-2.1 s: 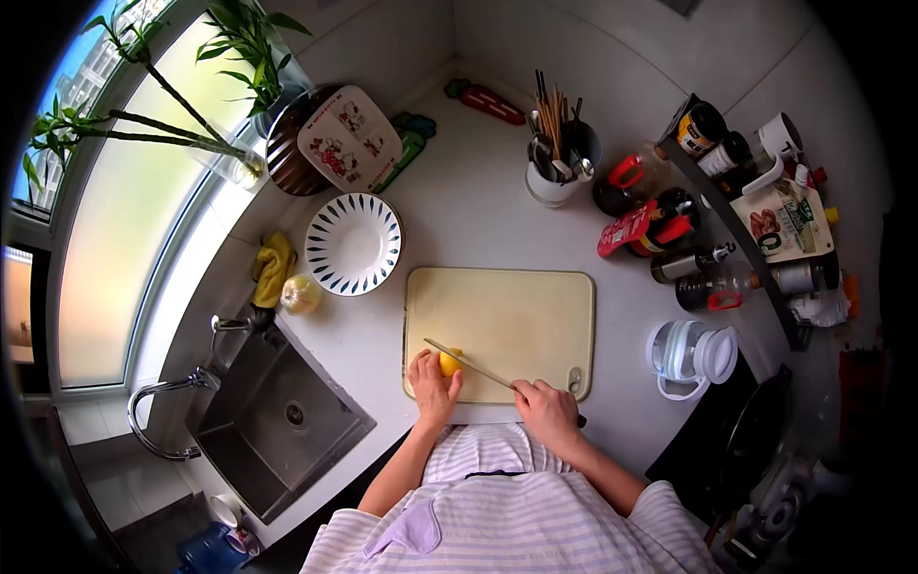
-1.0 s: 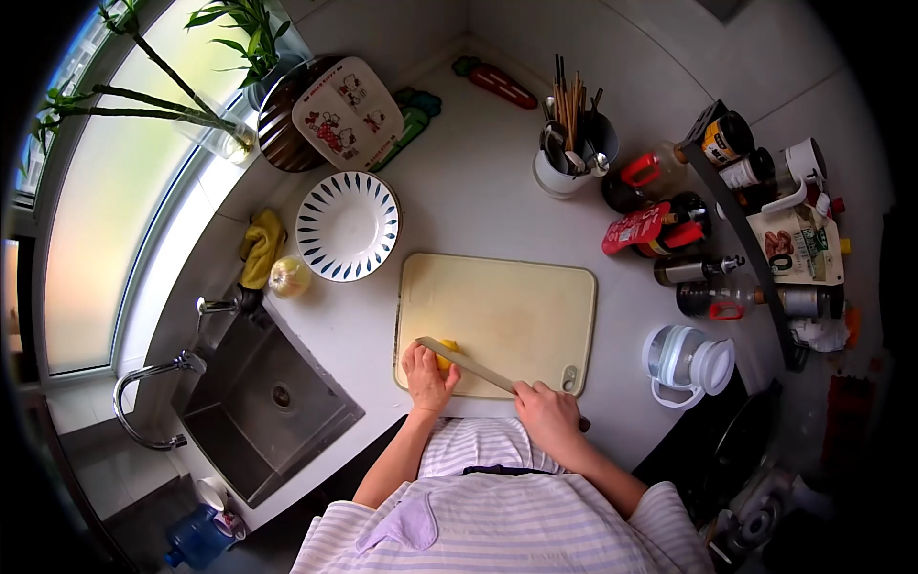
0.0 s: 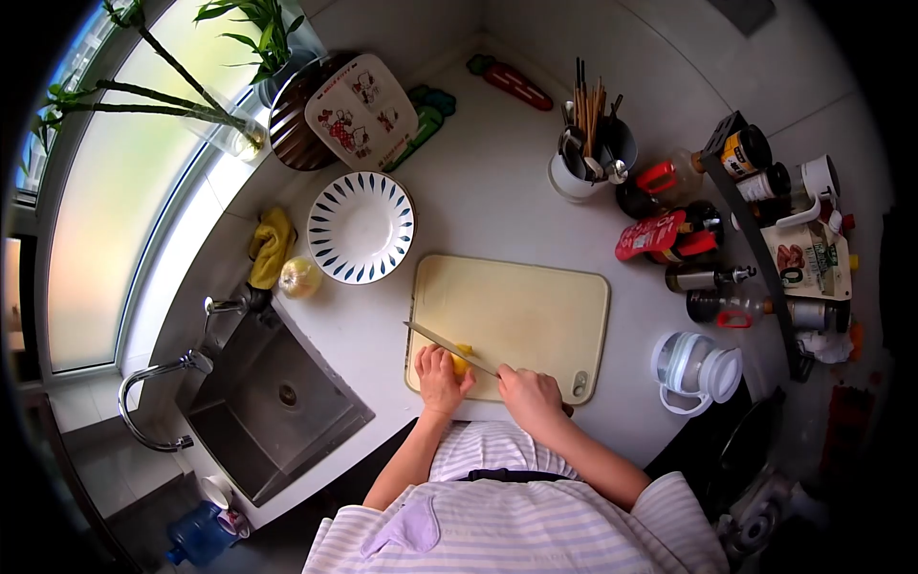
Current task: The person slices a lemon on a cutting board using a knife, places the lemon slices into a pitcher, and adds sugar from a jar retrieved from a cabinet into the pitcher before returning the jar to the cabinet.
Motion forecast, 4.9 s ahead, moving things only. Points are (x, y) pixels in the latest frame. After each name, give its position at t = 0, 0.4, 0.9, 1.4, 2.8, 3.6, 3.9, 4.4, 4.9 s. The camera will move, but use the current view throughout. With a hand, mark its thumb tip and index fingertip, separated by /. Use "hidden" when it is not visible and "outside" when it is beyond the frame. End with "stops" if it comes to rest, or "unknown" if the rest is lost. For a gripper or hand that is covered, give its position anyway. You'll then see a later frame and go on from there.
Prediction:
kitchen knife: (469, 357) (470, 354) (466, 349) (535, 366) (489, 369) (476, 354) (476, 351) (490, 361) (489, 355)
right hand: (504, 382)/(508, 380) (497, 375)/(503, 374) (489, 369)/(498, 368) (554, 392)/(561, 392) (524, 396)/(527, 394) (506, 380)/(512, 379) (505, 371)/(511, 373) (511, 379)/(516, 380) (517, 380)/(519, 375)

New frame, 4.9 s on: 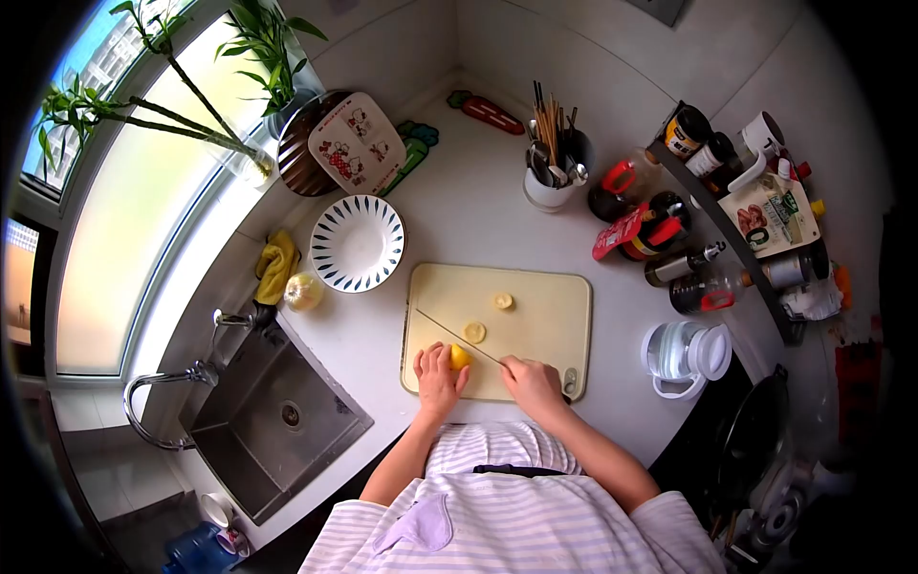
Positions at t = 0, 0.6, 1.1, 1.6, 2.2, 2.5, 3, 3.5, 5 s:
kitchen knife: (475, 347) (485, 368) (485, 369) (472, 357) (485, 361) (451, 343) (495, 374) stops
right hand: (503, 369)/(505, 366) (514, 393)/(520, 389) (515, 395)/(520, 393) (506, 385)/(508, 384) (519, 385)/(519, 386) (475, 361)/(481, 363) (524, 395)/(526, 392) stops

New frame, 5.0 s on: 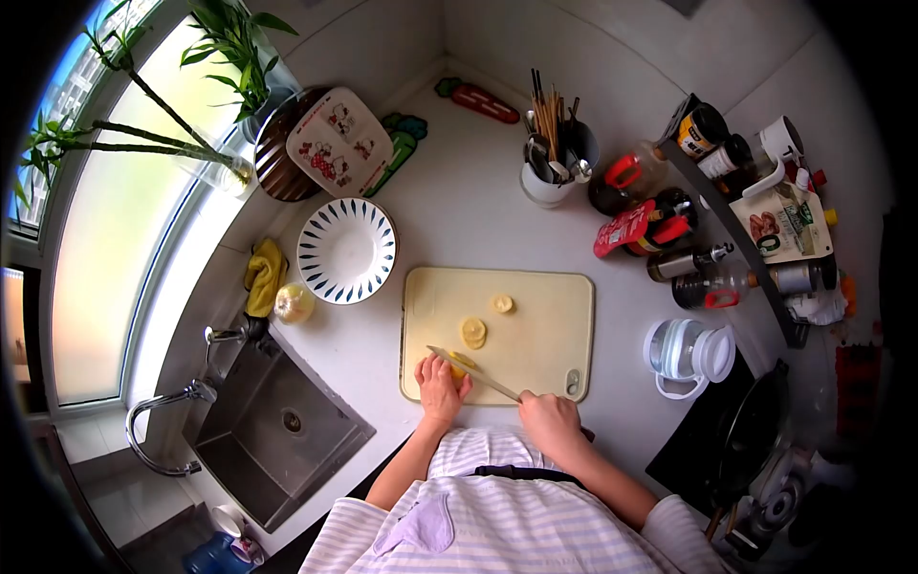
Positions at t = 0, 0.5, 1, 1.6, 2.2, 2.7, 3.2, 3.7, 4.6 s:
kitchen knife: (493, 385) (475, 367) (461, 351) (497, 385) (491, 385) (492, 386) (470, 370) (482, 374) (452, 356)
right hand: (524, 404)/(527, 406) (507, 390)/(511, 391) (488, 369)/(487, 360) (527, 410)/(526, 401) (524, 410)/(523, 398) (524, 411)/(524, 400) (503, 396)/(504, 391) (512, 394)/(513, 390) (475, 386)/(473, 361)

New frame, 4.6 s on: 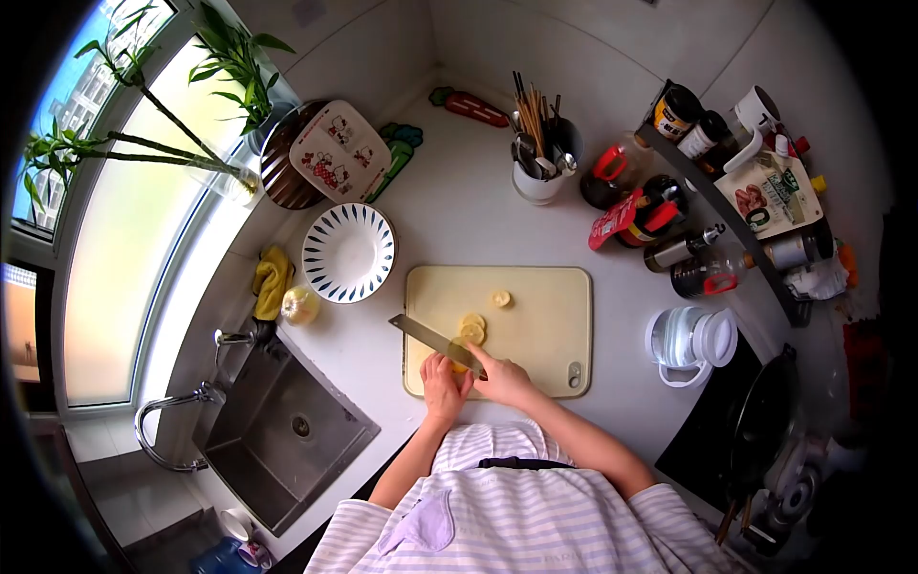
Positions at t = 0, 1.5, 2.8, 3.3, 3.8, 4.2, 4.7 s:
kitchen knife: (452, 350) (491, 376) (447, 345) (465, 350) (490, 378) stops
right hand: (475, 378)/(472, 355) (520, 400)/(518, 387) (474, 365)/(477, 360) (496, 373)/(498, 367) (520, 401)/(521, 391) stops

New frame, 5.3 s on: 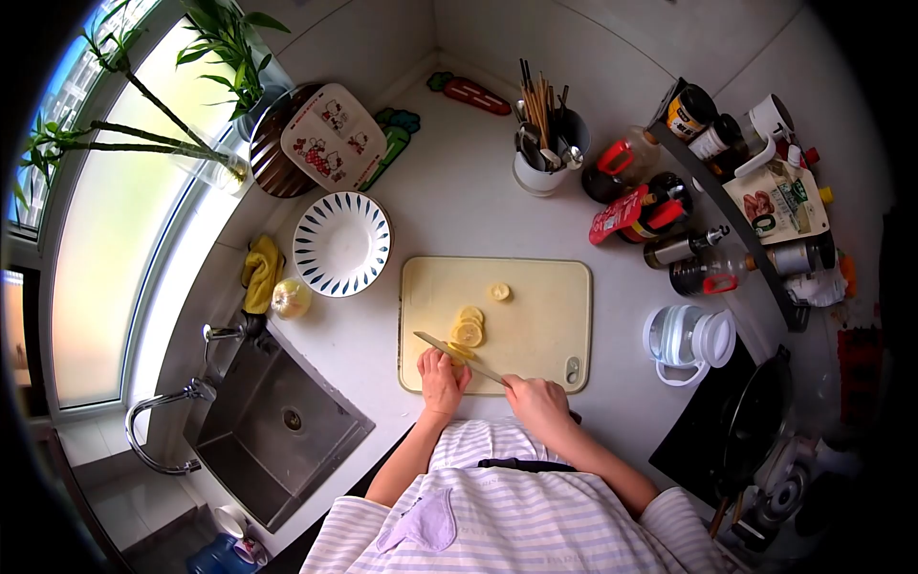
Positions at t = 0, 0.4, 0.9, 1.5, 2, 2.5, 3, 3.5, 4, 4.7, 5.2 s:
kitchen knife: (478, 366) (467, 356) (480, 359) (458, 348) (455, 349) (484, 374) (481, 369) (482, 371) (476, 366) (481, 363) (450, 345)
right hand: (510, 391)/(511, 385) (502, 381)/(504, 377) (509, 376)/(512, 377) (486, 369)/(489, 365) (480, 372)/(469, 350) (512, 399)/(507, 384) (512, 396)/(507, 378) (512, 398)/(506, 379) (509, 386)/(505, 376) (510, 383)/(507, 377) (480, 367)/(481, 351)

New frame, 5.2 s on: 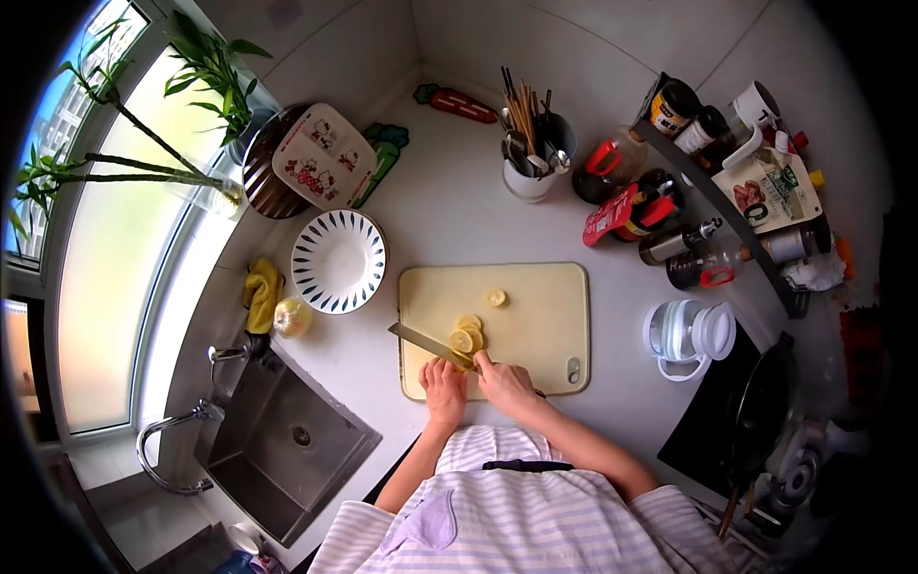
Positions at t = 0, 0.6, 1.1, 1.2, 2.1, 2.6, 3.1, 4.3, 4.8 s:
kitchen knife: (450, 354) (450, 354) (487, 378) (486, 381) (484, 378) (489, 379) (481, 374) (457, 346) (462, 356)
right hand: (481, 374)/(482, 359) (476, 373)/(474, 362) (516, 398)/(516, 393) (516, 401)/(516, 394) (515, 400)/(517, 393) (521, 400)/(524, 398) (512, 391)/(515, 390) (474, 361)/(478, 351) (482, 369)/(474, 357)

